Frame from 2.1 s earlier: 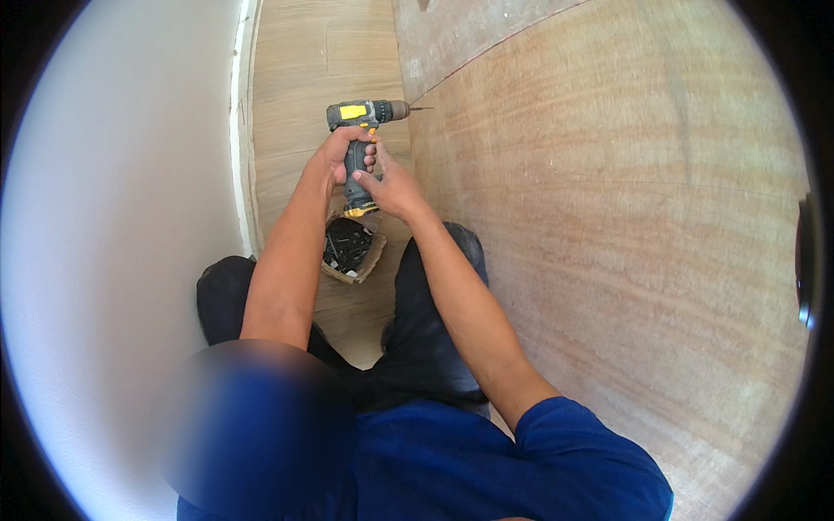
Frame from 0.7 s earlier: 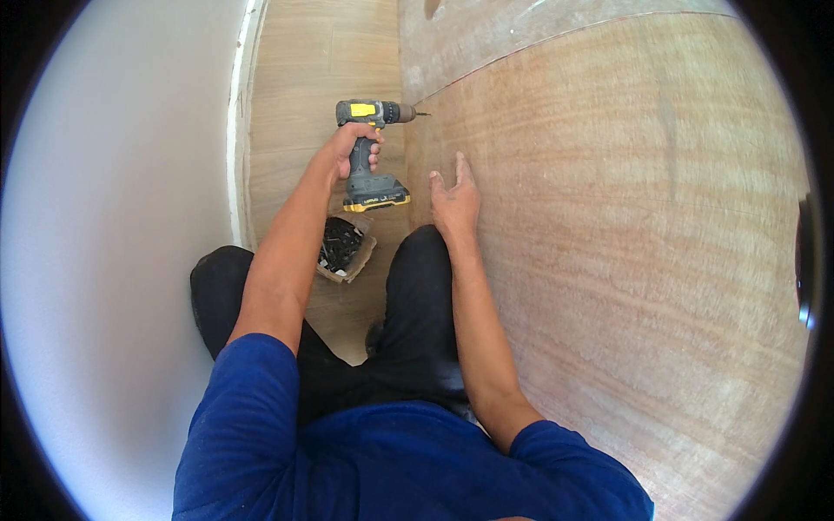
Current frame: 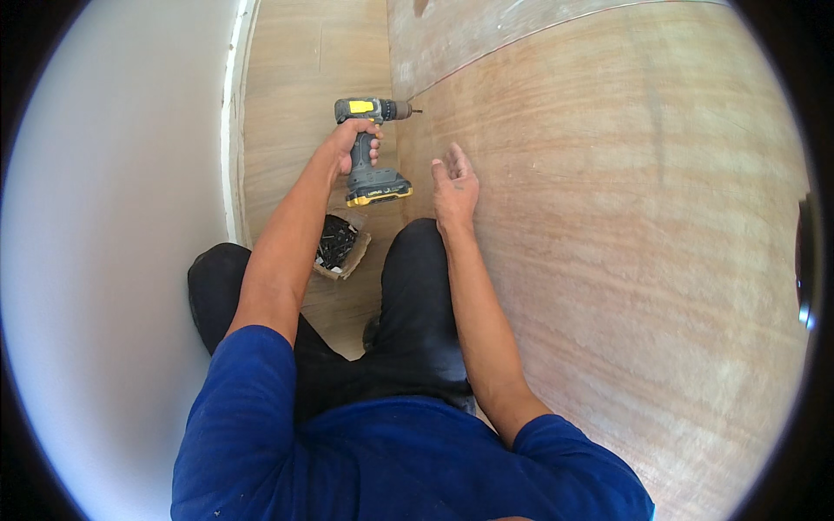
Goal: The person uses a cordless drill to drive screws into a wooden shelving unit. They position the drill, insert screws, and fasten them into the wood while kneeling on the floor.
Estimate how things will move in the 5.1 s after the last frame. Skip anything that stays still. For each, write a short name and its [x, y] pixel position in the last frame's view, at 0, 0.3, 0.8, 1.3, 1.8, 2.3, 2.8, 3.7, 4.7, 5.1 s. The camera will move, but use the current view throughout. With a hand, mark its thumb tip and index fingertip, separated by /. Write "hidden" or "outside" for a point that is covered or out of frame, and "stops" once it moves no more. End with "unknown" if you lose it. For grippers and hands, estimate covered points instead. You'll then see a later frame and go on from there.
grey and yellow cordless drill: [364, 139] [347, 132] [298, 131] [309, 126] [320, 128] [318, 131] [320, 130] [310, 138] stops
left hand: [376, 128]/[379, 135] [361, 116]/[360, 119] [313, 108]/[308, 110] [331, 111]/[324, 113] [338, 113]/[343, 119] [334, 117]/[343, 124] [338, 112]/[342, 121] [327, 126]/[335, 132] [324, 133]/[336, 138] [325, 134]/[338, 139]
right hand: [434, 163]/[455, 146] [437, 164]/[448, 150] [327, 213]/[327, 216] [330, 208]/[332, 209] [397, 103]/[388, 100] [391, 98]/[384, 92] [385, 95]/[377, 93] [382, 106]/[375, 103] [384, 111]/[381, 113] [391, 110]/[385, 110]

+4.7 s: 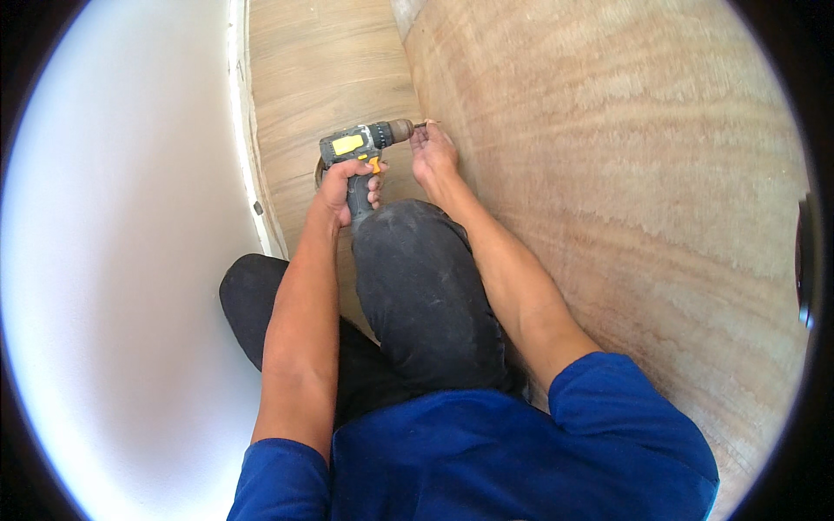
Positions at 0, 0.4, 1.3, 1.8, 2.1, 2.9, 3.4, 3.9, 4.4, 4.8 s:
grey and yellow cordless drill: [357, 175] [361, 170] [350, 166] [326, 167] [348, 164] [350, 170] [348, 167] [353, 165] [353, 161] [350, 159]
black screw: [434, 122] [437, 121] [415, 160] [396, 169] [408, 125] [413, 114] [416, 112] [422, 110] [403, 111] [405, 110]
left hand: [369, 166]/[383, 167] [371, 164]/[386, 164] [361, 156]/[363, 156] [342, 148]/[340, 151] [360, 154]/[361, 155] [359, 161]/[372, 158] stops
right hand: [430, 118]/[427, 119] [437, 115]/[431, 115] [412, 158]/[415, 154] [408, 172]/[409, 167] [406, 128]/[408, 124] [417, 112]/[413, 108] [418, 109]/[415, 102] [427, 108]/[420, 103] [403, 104]/[394, 107] [384, 109]/[381, 112]

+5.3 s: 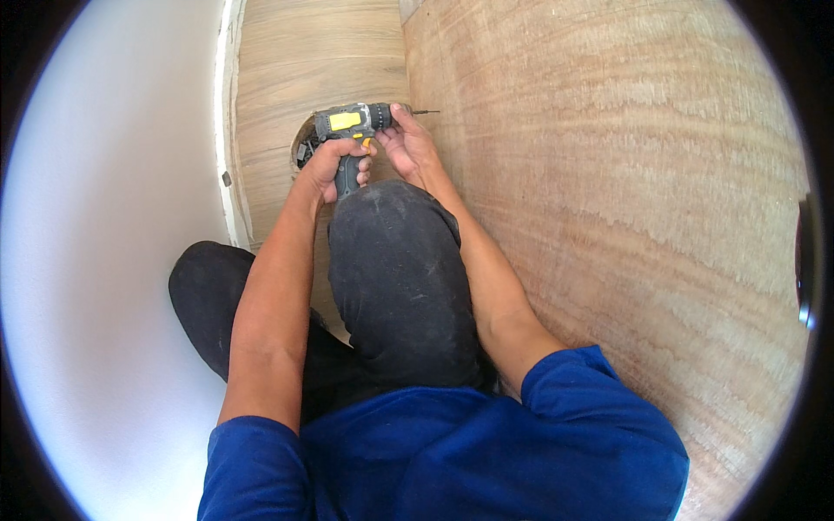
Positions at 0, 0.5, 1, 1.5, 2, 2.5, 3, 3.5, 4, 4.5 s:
grey and yellow cordless drill: [349, 146] [348, 145] [345, 142] [347, 143] [351, 141] [272, 124] [261, 157] [279, 156] [254, 156] [251, 155]
cardboard box of screws: [304, 146] [304, 146] [304, 146] [304, 146] [304, 146] [304, 146] [304, 146] [304, 146] [317, 166] [328, 165]
black screw: [434, 111] [432, 110] [425, 109] [422, 112] [422, 112] [426, 131] stops
left hand: [363, 148]/[373, 150] [364, 147]/[371, 149] [362, 143]/[369, 148] [363, 143]/[368, 148] [367, 140]/[372, 146] [300, 108]/[292, 112] [289, 140]/[282, 137] [308, 138]/[301, 141] [282, 129]/[275, 130] [276, 132]/[267, 132]
right hand: [392, 105]/[389, 104] [393, 103]/[388, 104] [397, 100]/[391, 102] [393, 102]/[390, 102] [393, 103]/[391, 102] [334, 164]/[326, 149] [329, 161]/[326, 154] [358, 134]/[358, 125] [351, 149]/[352, 137] [358, 148]/[367, 148]

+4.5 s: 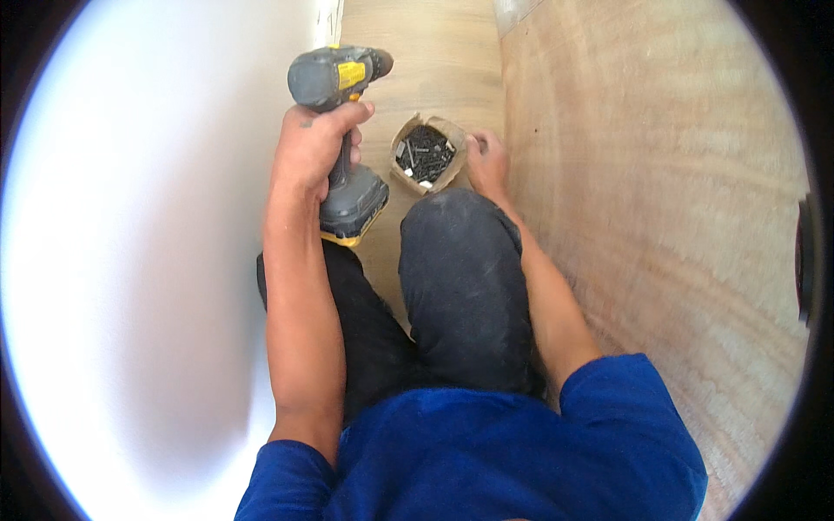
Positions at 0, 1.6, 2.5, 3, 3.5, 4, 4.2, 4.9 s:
grey and yellow cordless drill: [339, 134] [329, 141] [335, 141] [344, 135] [351, 128] [358, 145] [349, 144] [373, 158]
cardboard box of screws: [426, 154] [416, 107] stops
black screw: hidden hidden hidden [456, 59] [459, 53] [436, 80] [428, 85] [481, 129]
left hand: [364, 111]/[355, 112] [358, 111]/[349, 117] [361, 113]/[352, 122] [366, 109]/[371, 108] [371, 111]/[381, 101] [378, 126]/[382, 124] [372, 122]/[373, 120] [385, 148]/[403, 154]
right hand: [458, 142]/[467, 144] [427, 82]/[422, 82] [410, 86]/[415, 90] [462, 50]/[462, 47] [463, 52]/[466, 49] [443, 77]/[440, 75] [433, 82]/[429, 80] [476, 127]/[477, 126]

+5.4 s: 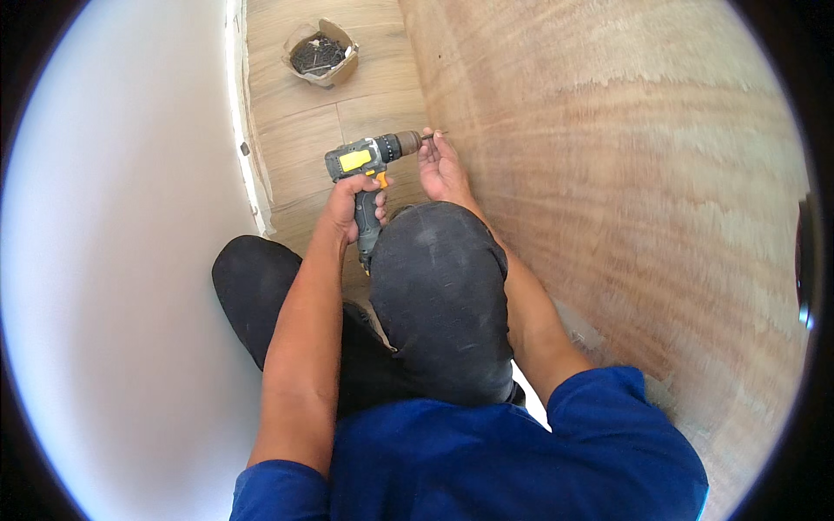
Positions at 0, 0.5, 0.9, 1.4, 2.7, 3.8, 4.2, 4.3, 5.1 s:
grey and yellow cordless drill: [364, 191] [370, 190] [368, 190] [372, 191] [371, 190] [374, 185] [377, 182] [380, 183] [291, 170]
left hand: [376, 180]/[390, 180] [382, 179]/[396, 178] [380, 180]/[396, 177] [382, 180]/[399, 178] [382, 180]/[392, 180] [386, 177]/[395, 179] [389, 177]/[397, 180] [391, 175]/[398, 178] [294, 146]/[291, 145]
right hand: [438, 132]/[434, 130] [450, 133]/[444, 129] [448, 131]/[445, 129] [451, 132]/[444, 130] [401, 139]/[395, 138] [406, 138]/[406, 134] [409, 137]/[405, 134] [411, 138]/[406, 136] [323, 62]/[324, 59]

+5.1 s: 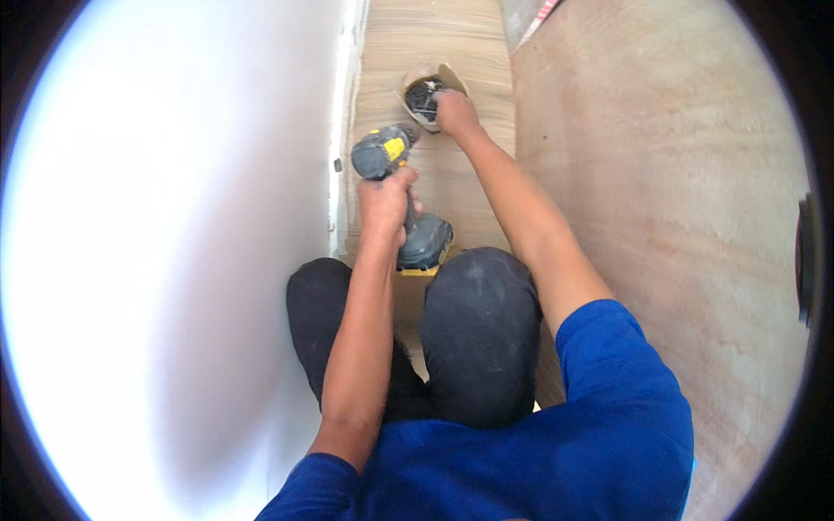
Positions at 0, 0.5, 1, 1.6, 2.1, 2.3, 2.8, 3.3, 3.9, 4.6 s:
grey and yellow cordless drill: [401, 195] [389, 203] [393, 197] [419, 207] [416, 195] [418, 195] [396, 131] [374, 94] hidden hidden
black screw: hidden hidden hidden [479, 166] [490, 148] [489, 148] [491, 68] outside hidden hidden
left hand: [412, 173]/[407, 172] [406, 187]/[400, 188] [406, 179]/[404, 176] [436, 197]/[436, 193] [430, 188]/[438, 184] [428, 188]/[434, 185] [409, 141]/[413, 126] [425, 116]/[403, 103] unknown
right hand: [437, 106]/[436, 103] [438, 100]/[437, 100] [448, 104]/[444, 106] [480, 159]/[481, 158] [488, 148]/[489, 147] [486, 146]/[487, 141] [497, 68]/[500, 67] outside unknown

